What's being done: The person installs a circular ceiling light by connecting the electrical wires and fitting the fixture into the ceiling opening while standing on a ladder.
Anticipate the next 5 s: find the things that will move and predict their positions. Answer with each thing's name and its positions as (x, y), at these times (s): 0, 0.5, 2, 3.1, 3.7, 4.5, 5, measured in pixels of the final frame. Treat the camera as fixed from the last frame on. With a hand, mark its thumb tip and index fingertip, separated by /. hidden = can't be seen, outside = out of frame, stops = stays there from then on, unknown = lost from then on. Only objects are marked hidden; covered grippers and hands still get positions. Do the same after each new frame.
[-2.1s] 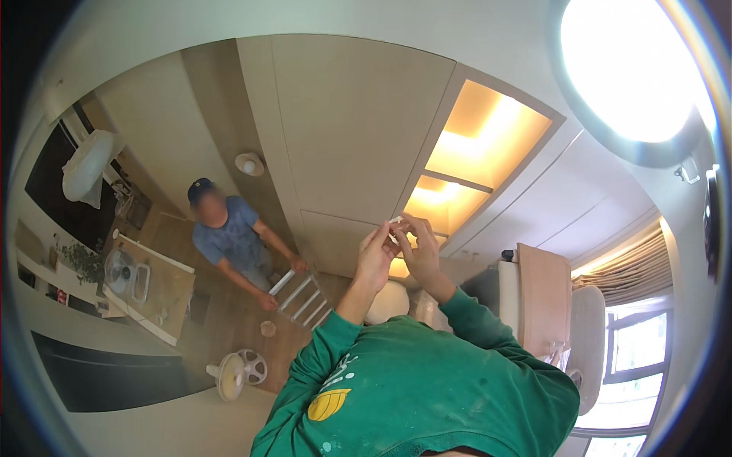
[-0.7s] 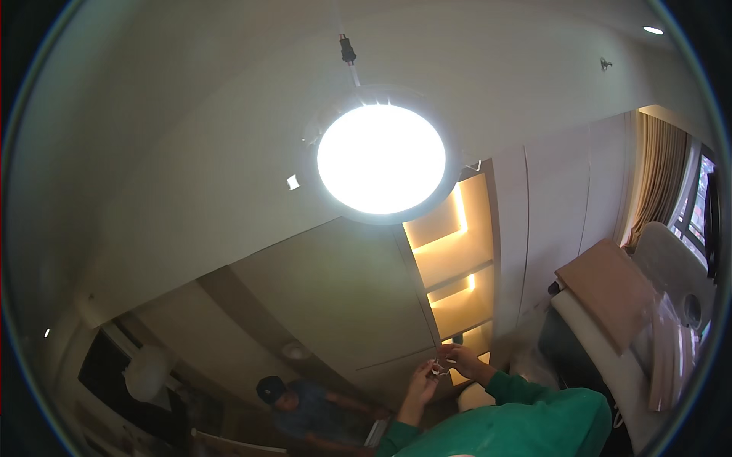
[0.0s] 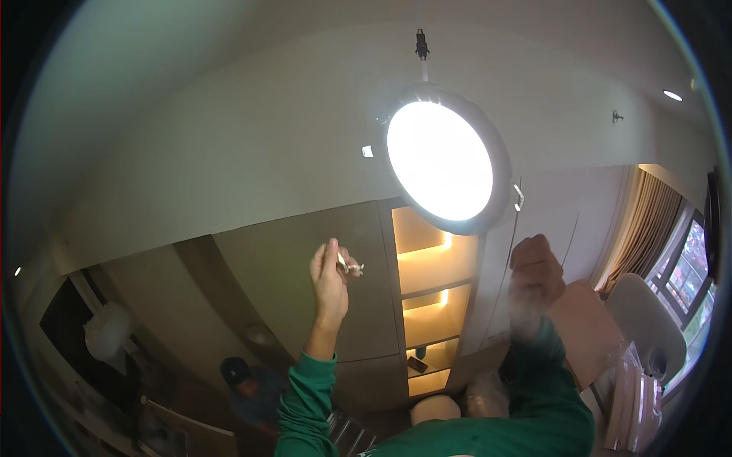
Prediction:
round LED ceiling light: (441, 160) (441, 160) (384, 149) (359, 151) (341, 154) (351, 144) (364, 141)
crumpled wad of masking tape: (349, 266) (338, 194) hidden hidden hidden hidden hidden
strip of masking tape: hidden hidden hidden hidden (354, 75) (362, 71) (370, 72)
left hand: (327, 242)/(338, 260) (320, 178)/(330, 179) (339, 131)/(337, 158) (330, 117)/(311, 165) (320, 114)/(302, 166) (341, 122)/(322, 165) (341, 120)/(323, 159)
right hand: (517, 271)/(510, 276) (545, 171)/(556, 170) (391, 96)/(377, 83) (393, 81)/(371, 76) (390, 65)/(369, 53) (377, 78)/(379, 67) (382, 85)/(386, 74)

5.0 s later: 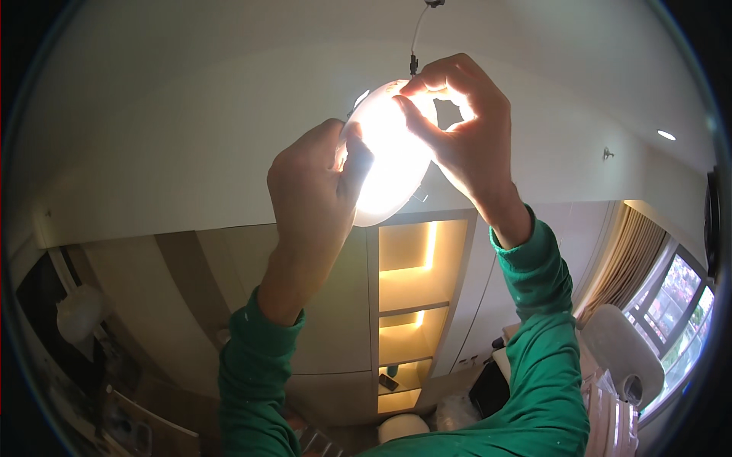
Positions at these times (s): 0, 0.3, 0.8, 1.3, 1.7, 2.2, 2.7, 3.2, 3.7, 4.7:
round LED ceiling light: (389, 153) (393, 154) (381, 153) (386, 152) (377, 151) (379, 155) (379, 166) (343, 153) (354, 154) (356, 151)
strip of masking tape: (397, 87) (401, 91) (417, 86) (409, 86) (430, 86) (447, 105) (451, 139) (510, 142) (454, 133) (453, 143)
left hand: (361, 130)/(336, 166) (372, 139)/(343, 173) (343, 138)/(326, 169) (346, 138)/(328, 171) (328, 132)/(320, 163) (327, 137)/(318, 170) (319, 142)/(314, 176) (276, 137)/(282, 164) (291, 136)/(297, 160) (289, 122)/(293, 147)
right hand: (405, 101)/(412, 91) (411, 102)/(419, 95) (428, 93)/(431, 87) (413, 91)/(419, 81) (454, 78)/(445, 80) (479, 105)/(466, 105) (485, 136)/(481, 141) (513, 140)/(483, 139) (429, 142)/(429, 143) (435, 155)/(430, 157)

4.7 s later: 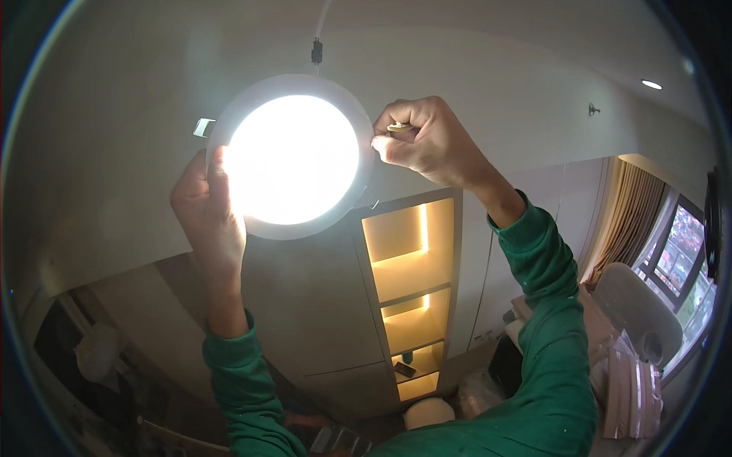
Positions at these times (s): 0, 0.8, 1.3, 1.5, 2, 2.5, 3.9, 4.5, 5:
strip of masking tape: (398, 128) (408, 124) (408, 119) (403, 116) (393, 110) (404, 112) (379, 79) (398, 71) (413, 66)
left hand: (218, 148)/(232, 169) (202, 136)/(215, 142) (207, 130)/(219, 148) (213, 132)/(219, 158) (218, 136)/(219, 167) (203, 130)/(216, 147) (245, 133)/(233, 160) (255, 133)/(240, 151) (228, 136)/(225, 153)
right hand: (379, 145)/(377, 147) (393, 146)/(384, 152) (391, 144)/(381, 141) (377, 138)/(379, 128) (375, 128)/(373, 138) (384, 130)/(376, 138) (356, 94)/(354, 84) (360, 85)/(359, 83) (372, 79)/(368, 78)

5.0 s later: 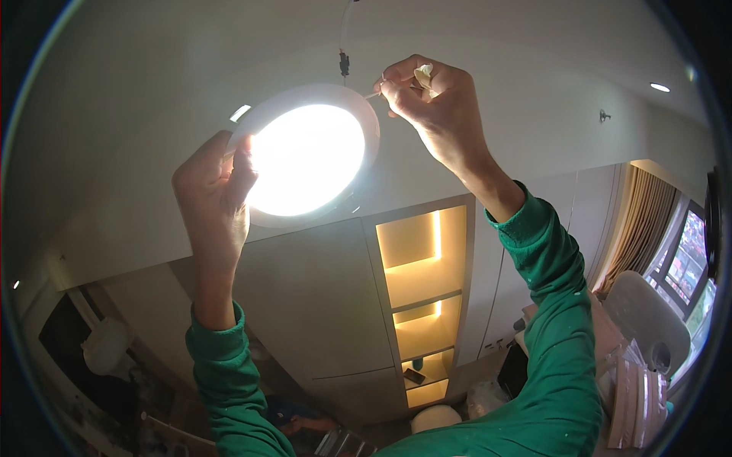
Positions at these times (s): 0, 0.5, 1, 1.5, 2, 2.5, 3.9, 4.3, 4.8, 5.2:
round LED ceiling light: (305, 158) (296, 155) (269, 153) (271, 156) (287, 160) (276, 165) (268, 171) (263, 173) (272, 170) (280, 173)
strip of masking tape: (423, 77) (435, 96) (425, 116) (396, 119) (369, 118) (372, 112) (372, 117) (360, 119) stops
left hand: (248, 142)/(244, 158) (232, 140)/(232, 152) (199, 145)/(200, 153) (205, 150)/(210, 152) (235, 151)/(237, 161) (231, 151)/(231, 159) (227, 155)/(228, 170) (233, 154)/(234, 167) (231, 156)/(232, 167) (246, 159)/(243, 177)
right hand: (384, 90)/(380, 89) (405, 105)/(400, 112) (414, 124)/(407, 134) (392, 135)/(389, 139) (356, 125)/(363, 121) (353, 124)/(353, 123) (353, 128)/(361, 123) (366, 120)/(366, 119) (352, 134)/(356, 118) (346, 133)/(356, 124)

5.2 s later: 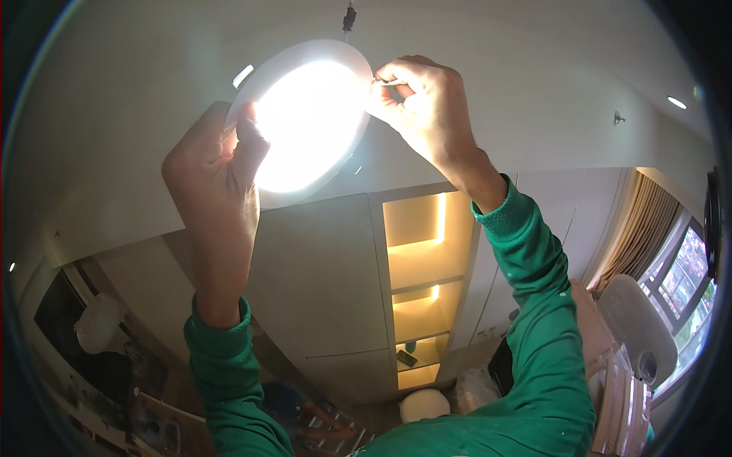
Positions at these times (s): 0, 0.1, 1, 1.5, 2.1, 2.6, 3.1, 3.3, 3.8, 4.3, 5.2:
round LED ceiling light: (303, 125) (301, 126) (299, 130) (301, 128) (312, 131) (304, 370) (304, 370) (304, 370) hidden hidden hidden
strip of masking tape: (392, 82) (392, 82) (394, 84) (398, 89) (402, 223) (401, 294) (399, 333) (360, 372) hidden hidden hidden
left hand: (253, 115)/(248, 137) (250, 115)/(244, 137) (246, 118)/(244, 131) (240, 116)/(232, 139) (240, 128)/(243, 143) (362, 201)/(351, 213) (332, 327)/(329, 314) (348, 376)/(352, 370) (351, 409)/(355, 402) (362, 414)/(362, 408) (346, 412)/(366, 409)
right hand: (369, 97)/(381, 87) (369, 95)/(381, 86) (383, 86)/(386, 85) (377, 102)/(388, 92) (397, 82)/(392, 91) (450, 258)/(456, 265) (398, 321)/(404, 327) (358, 361)/(360, 368) (357, 415)/(338, 414) (365, 427)/(353, 422) (359, 426)/(350, 424)

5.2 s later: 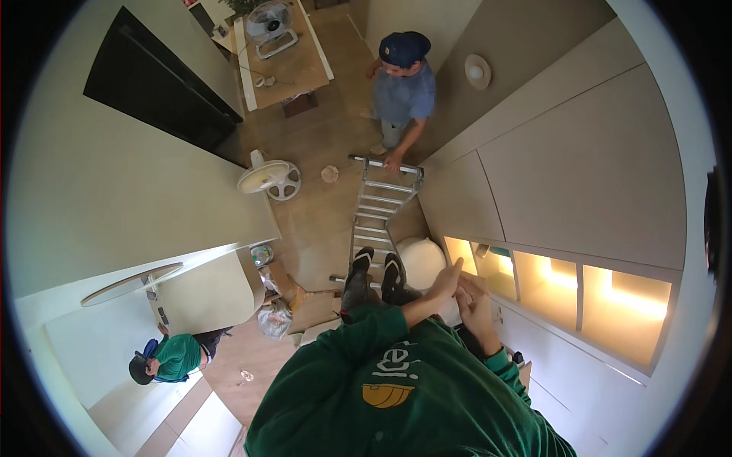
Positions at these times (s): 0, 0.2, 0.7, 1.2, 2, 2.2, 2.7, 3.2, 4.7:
left hand: (461, 261)/(467, 280) (458, 255)/(467, 281) (465, 262)/(475, 276) (461, 274)/(462, 277) (448, 282)/(451, 277) (436, 277)/(439, 274) (392, 240)/(389, 242) (391, 227)/(384, 231) (370, 200)/(367, 195)
right hand: (457, 295)/(457, 284) (458, 294)/(462, 283) (475, 284)/(475, 278) (470, 282)/(468, 278) (452, 290)/(454, 283) (452, 289)/(449, 286) (474, 294)/(468, 292) (484, 301)/(476, 302) (493, 320)/(490, 313)

